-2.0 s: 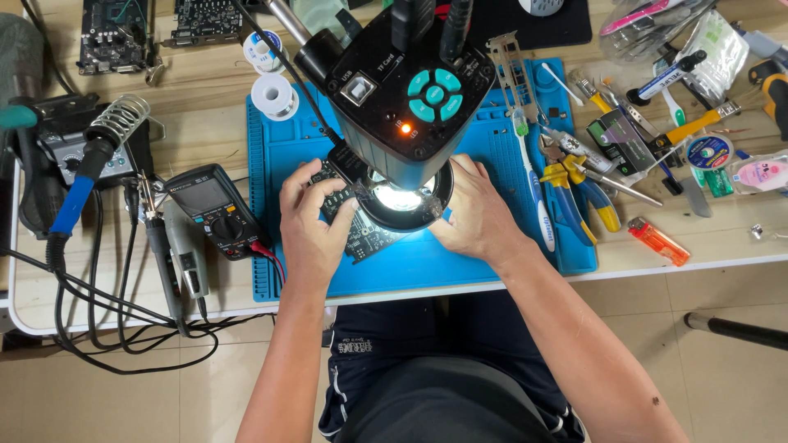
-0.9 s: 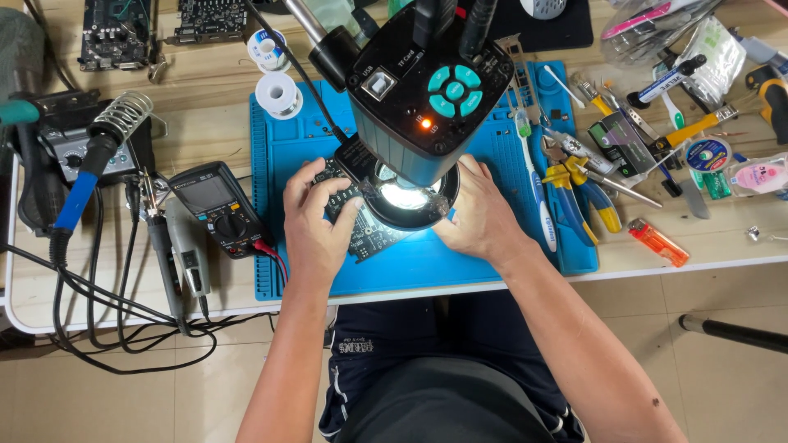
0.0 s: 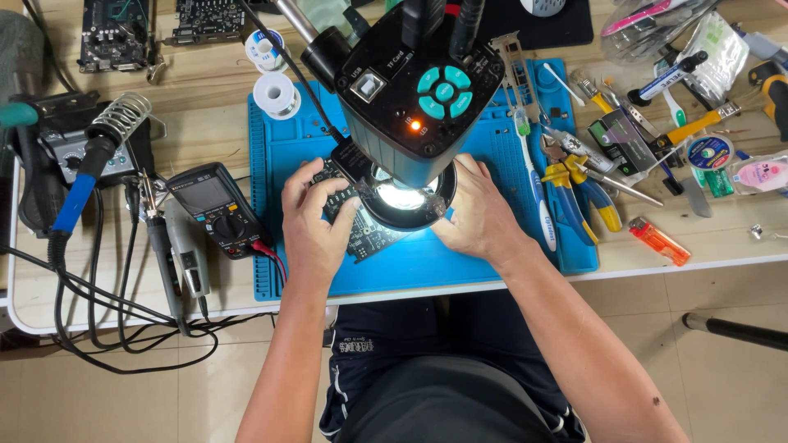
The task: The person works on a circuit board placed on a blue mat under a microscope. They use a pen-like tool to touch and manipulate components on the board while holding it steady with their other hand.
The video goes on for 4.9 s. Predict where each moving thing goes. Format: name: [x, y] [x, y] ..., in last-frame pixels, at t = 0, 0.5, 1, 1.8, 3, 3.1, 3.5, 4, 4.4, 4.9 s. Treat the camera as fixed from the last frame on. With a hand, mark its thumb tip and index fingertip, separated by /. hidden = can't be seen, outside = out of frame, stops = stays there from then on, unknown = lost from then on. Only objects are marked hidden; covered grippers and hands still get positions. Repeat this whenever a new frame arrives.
right hand: [449, 213]/[431, 190] [449, 214]/[431, 193] [446, 212]/[429, 191] [446, 210]/[429, 189] [439, 201]/[429, 196] [440, 200]/[430, 197] [438, 200]/[427, 196] [448, 191]/[435, 178] [453, 182]/[445, 159] [460, 176]/[461, 152]

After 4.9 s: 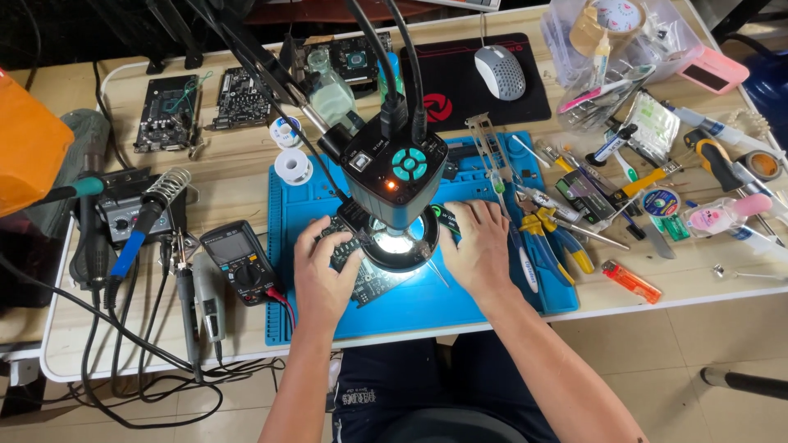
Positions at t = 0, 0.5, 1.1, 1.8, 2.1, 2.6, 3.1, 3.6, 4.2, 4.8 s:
silver pen-like precision knife: [592, 234] [592, 234] [592, 234] [592, 234] [592, 234] [578, 235] [521, 309] [453, 277] stops
left hand: [358, 251]/[348, 237] [361, 251]/[348, 235] [370, 259]/[349, 230] [368, 256]/[347, 232] [371, 257]/[347, 229] [371, 255]/[349, 229] [376, 258]/[345, 225] stops
right hand: [446, 227]/[446, 207] [450, 225]/[448, 207] [467, 263]/[472, 252] [517, 246]/[519, 235] [574, 237]/[571, 220] [585, 240]/[583, 234] [481, 297]/[479, 277] [430, 266]/[432, 279] [430, 262]/[438, 283] [428, 261]/[438, 284]

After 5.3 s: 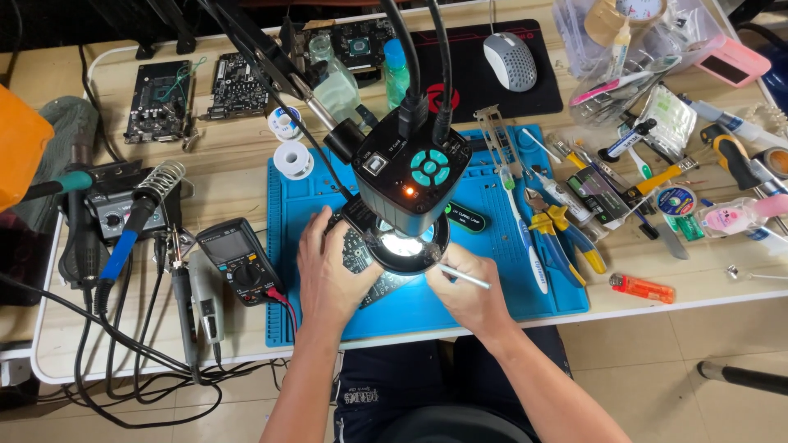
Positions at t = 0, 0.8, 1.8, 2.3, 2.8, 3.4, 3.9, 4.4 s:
silver pen-like precision knife: [458, 274] [458, 275] [457, 275] [457, 275] [456, 275] [458, 278] [455, 289] [453, 295]
dark circuit board: [369, 263] [370, 264] [370, 264] [370, 265] [370, 264] [370, 264] [373, 266] [354, 240]
left hand: [383, 260]/[350, 224] [382, 261]/[350, 223] [383, 260]/[350, 224] [383, 260]/[350, 224] [383, 260]/[350, 224] [383, 260]/[350, 224] [382, 269]/[373, 258] [401, 278]/[390, 277]
right hand: [437, 263]/[444, 284] [439, 264]/[445, 285] [441, 267]/[446, 285] [440, 266]/[444, 285] [440, 265]/[444, 285] [441, 269]/[444, 286] [425, 273]/[425, 280] [417, 285]/[411, 284]

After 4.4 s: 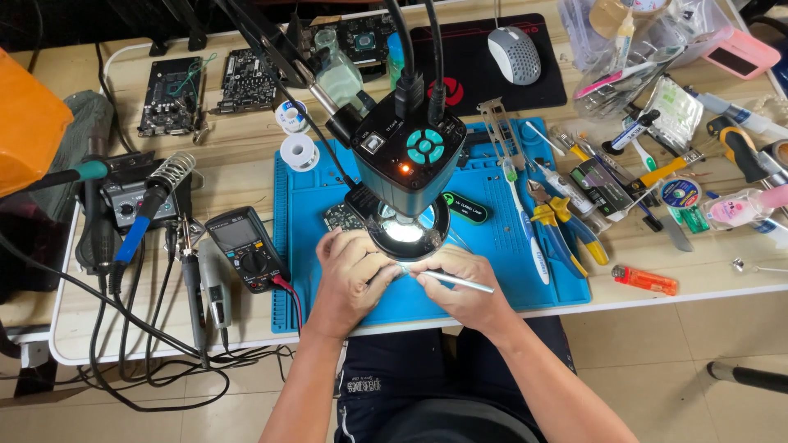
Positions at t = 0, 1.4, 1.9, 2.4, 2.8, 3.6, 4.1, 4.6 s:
dark circuit board: [357, 229] [373, 252] stops
left hand: [403, 266]/[392, 265] [386, 248]/[346, 205] stops
right hand: [418, 272]/[412, 270] [440, 256]/[439, 267] [438, 257]/[441, 272] stops

